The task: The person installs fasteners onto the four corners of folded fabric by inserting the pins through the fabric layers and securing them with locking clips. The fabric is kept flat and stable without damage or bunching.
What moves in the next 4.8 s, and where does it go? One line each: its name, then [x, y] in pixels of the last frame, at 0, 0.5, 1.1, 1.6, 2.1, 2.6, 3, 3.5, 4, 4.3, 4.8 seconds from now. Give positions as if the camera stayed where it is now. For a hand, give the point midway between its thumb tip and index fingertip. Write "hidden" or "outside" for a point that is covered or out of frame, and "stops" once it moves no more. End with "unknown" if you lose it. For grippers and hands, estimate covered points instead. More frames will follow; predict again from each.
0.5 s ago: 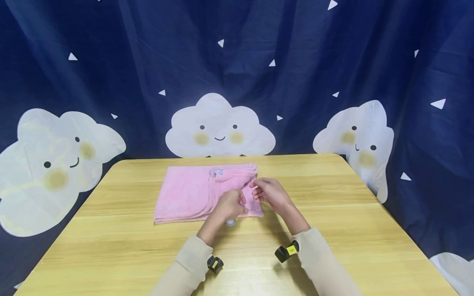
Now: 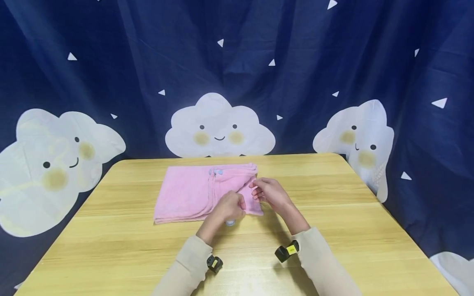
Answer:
right hand: [251, 186] [248, 195] [250, 193] [250, 189] [275, 192] [276, 204] [279, 202] [261, 195] [250, 193] stops

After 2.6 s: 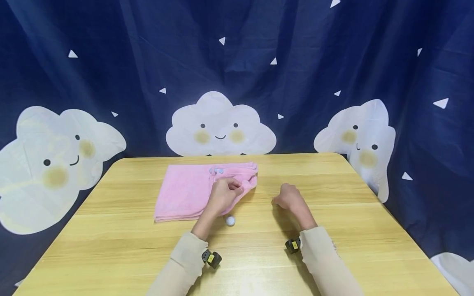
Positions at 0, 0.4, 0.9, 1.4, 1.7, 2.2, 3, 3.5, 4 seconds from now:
right hand: [277, 203] [279, 202] [262, 195] [251, 193] stops

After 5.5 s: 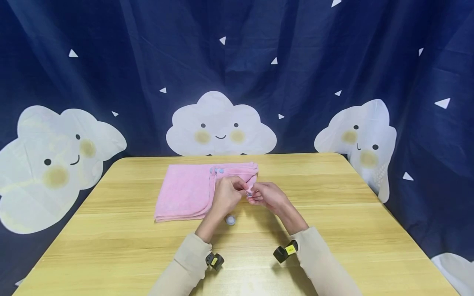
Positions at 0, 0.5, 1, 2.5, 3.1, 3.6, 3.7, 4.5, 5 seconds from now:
left hand: [245, 192] [245, 191] [245, 192] [240, 183] [240, 183] [241, 184] [241, 184] [242, 184] [244, 187]

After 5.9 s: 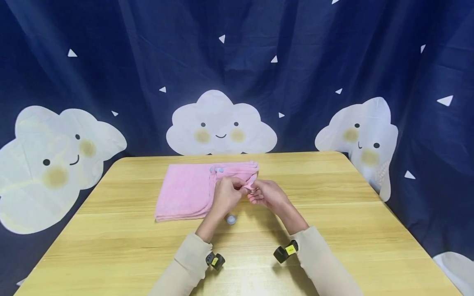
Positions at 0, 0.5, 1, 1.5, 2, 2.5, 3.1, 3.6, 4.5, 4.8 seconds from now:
left hand: [246, 188] [247, 189] [246, 188] [244, 187] [244, 187] [245, 188] [243, 188] [245, 190] [233, 222] [234, 223]

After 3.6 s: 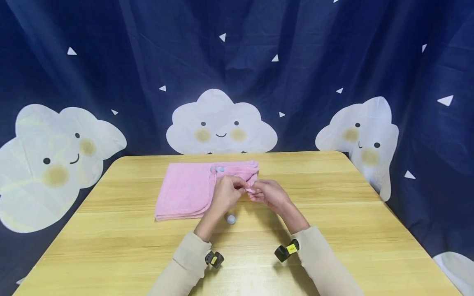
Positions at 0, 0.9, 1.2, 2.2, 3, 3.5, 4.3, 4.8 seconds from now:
round light blue fastener cap: [231, 219] [231, 220] hidden hidden [243, 180] [246, 181] [248, 181] [250, 186]
left hand: [245, 190] [234, 222] [234, 222] [241, 179] [243, 179] [245, 180] stops

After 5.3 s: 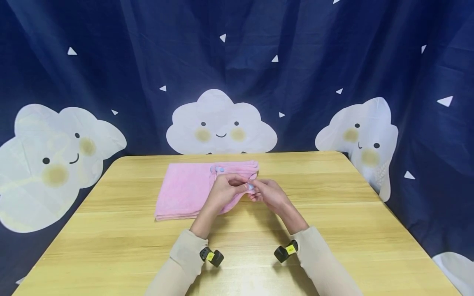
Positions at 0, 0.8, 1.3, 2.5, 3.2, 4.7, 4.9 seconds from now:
light blue assembled fastener: [221, 169] [221, 169] [221, 169] [222, 171] [238, 186] [253, 202] [255, 202]
round light blue fastener cap: [250, 187] [253, 198] [257, 202] [261, 206] stops
left hand: [247, 185] [255, 201] [257, 206] [222, 177] [235, 187] [248, 201] [250, 202]
right hand: [246, 185] [255, 184] [254, 188] [251, 191] [250, 187] [255, 197] [256, 196]

